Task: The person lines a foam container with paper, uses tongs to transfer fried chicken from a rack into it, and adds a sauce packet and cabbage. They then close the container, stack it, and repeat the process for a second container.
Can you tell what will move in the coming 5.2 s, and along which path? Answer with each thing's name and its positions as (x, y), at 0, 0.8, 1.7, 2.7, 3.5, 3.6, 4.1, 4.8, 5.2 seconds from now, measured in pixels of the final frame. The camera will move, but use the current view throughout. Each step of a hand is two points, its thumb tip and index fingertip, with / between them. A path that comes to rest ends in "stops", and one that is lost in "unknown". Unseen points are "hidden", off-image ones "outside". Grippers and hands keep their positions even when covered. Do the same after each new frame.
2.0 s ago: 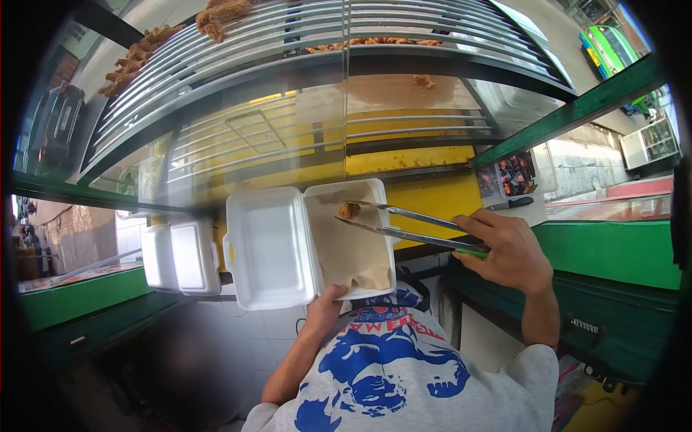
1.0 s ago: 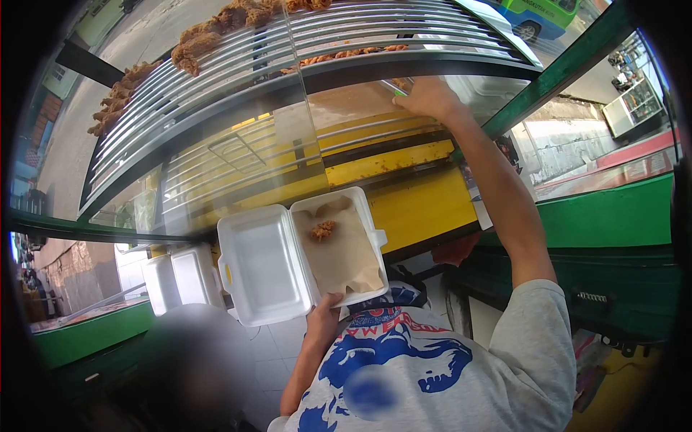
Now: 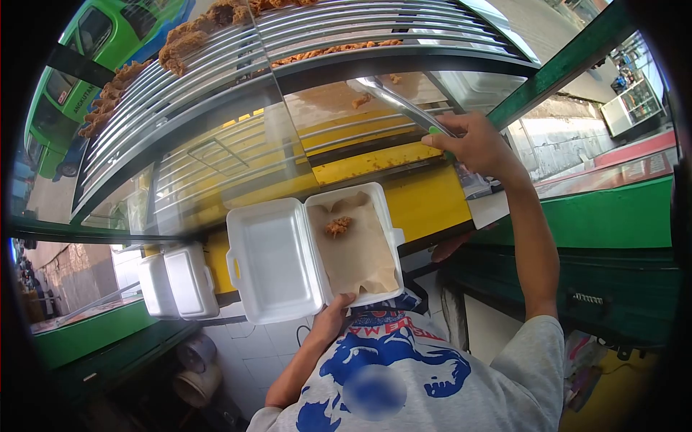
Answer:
white foam clamshell container lined with paper: (314, 253) (311, 261) (294, 260) (286, 266) (330, 255) (335, 257) (357, 249) stops
metal tongs with green grips: (404, 108) (389, 235) (404, 220) (355, 161) (368, 156) stops
bunch of fried chicken pieces: hidden (338, 234) (325, 232) (319, 239) (365, 229) (372, 230) (391, 225) (395, 223) (389, 222)
black and orange sauce packet: hidden hidden hidden hidden hidden hidden hidden (447, 243) (424, 255)
left hand: (347, 292)/(354, 296) (338, 308)/(344, 297) (324, 311)/(325, 299) (316, 312)/(316, 308) (355, 299)/(356, 294) (360, 300)/(360, 294) (383, 294)/(377, 282) (390, 292)/(383, 279) (385, 296)/(383, 288)
right hand: (428, 141)/(433, 128) (438, 252)/(430, 219) (457, 241)/(454, 215) (387, 172)/(391, 152) (494, 163)/(502, 154) (490, 157)/(499, 151) (499, 156)/(510, 153) (467, 245)/(460, 238) (447, 263)/(437, 260)

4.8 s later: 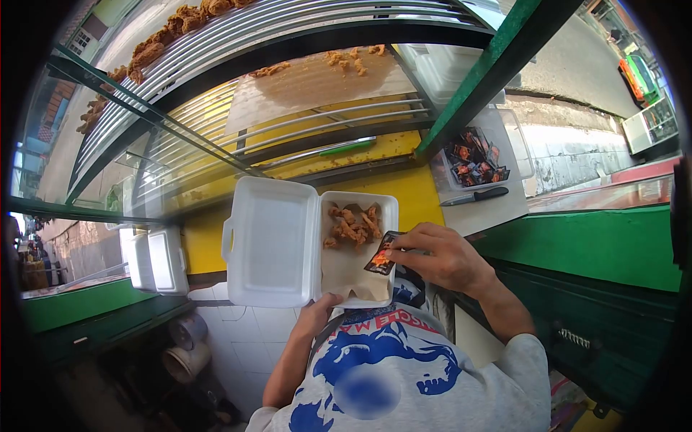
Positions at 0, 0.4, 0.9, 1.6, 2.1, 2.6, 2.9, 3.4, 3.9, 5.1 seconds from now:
white foam clamshell container lined with paper: (317, 245) (314, 246) (302, 254) (311, 248) (295, 255) (275, 272) (271, 267) (242, 290) (187, 345) (124, 276)
metal tongs with green grips: (320, 152) (320, 152) (320, 152) (320, 152) (320, 152) (322, 148) (357, 182) (269, 244) (144, 300) (80, 219)
bunch of fried chicken pieces: (354, 225) (349, 224) (339, 229) (345, 226) (330, 228) (302, 238) (297, 235) (254, 253) (183, 315) (130, 254)
black and orange sauce packet: (384, 254) (366, 263) (358, 269) (363, 268) hidden hidden hidden hidden hidden hidden
black and orange sauce packet: hidden hidden hidden (394, 241) (350, 266) (328, 271) (324, 269) (288, 280) (205, 327) (141, 279)
left hand: (337, 296)/(335, 281) (334, 300)/(335, 291) (327, 304)/(330, 302) (333, 300)/(332, 301) (319, 301)/(324, 298) (305, 308)/(311, 298) (300, 307)/(305, 289) (277, 329)/(277, 315) (214, 363)/(209, 353) (135, 306)/(138, 297)
right hand: (411, 260)/(399, 251) (393, 277)/(380, 272) (483, 149)/(490, 142) (417, 242)/(406, 233) (357, 211)/(346, 192) (332, 154)/(339, 123) (392, 210)/(396, 187) (299, 268)/(289, 241) (162, 299)/(146, 285) (82, 226)/(80, 216)

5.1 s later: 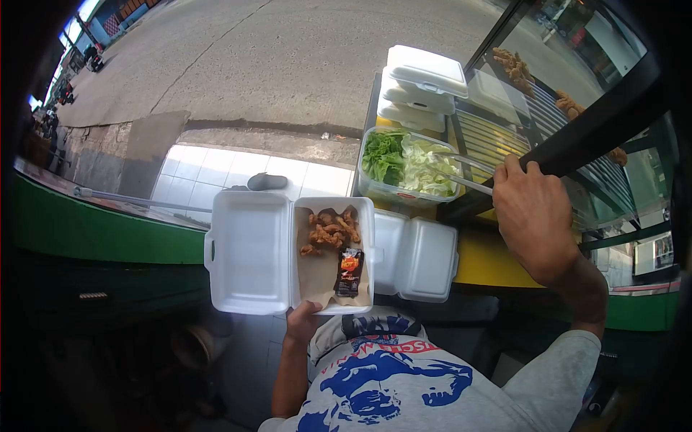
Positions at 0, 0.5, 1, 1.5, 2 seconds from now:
white foam clamshell container lined with paper: (293, 255) (299, 232) (304, 221) (314, 206) (307, 200)
metal tongs with green grips: (465, 171) (416, 135) (432, 122) (407, 154) (386, 180)
bunch of fried chicken pieces: (332, 229) (337, 215) (341, 206) (354, 189) (347, 187)
black and orange sauce packet: (348, 271) (346, 257) (350, 247) (357, 244) (354, 221)
bunch of green lettuce leaves: (382, 158) (382, 158) (387, 147) (341, 204) (321, 219)
left hand: (310, 306)/(318, 293) (305, 282)/(312, 285) (308, 273)/(312, 276) (307, 238)/(323, 233) (288, 223)/(316, 220)
right hand: (512, 201)/(512, 184) (458, 133)/(459, 131) (484, 132)/(484, 127) (487, 187)/(472, 149) (472, 221)/(450, 178)

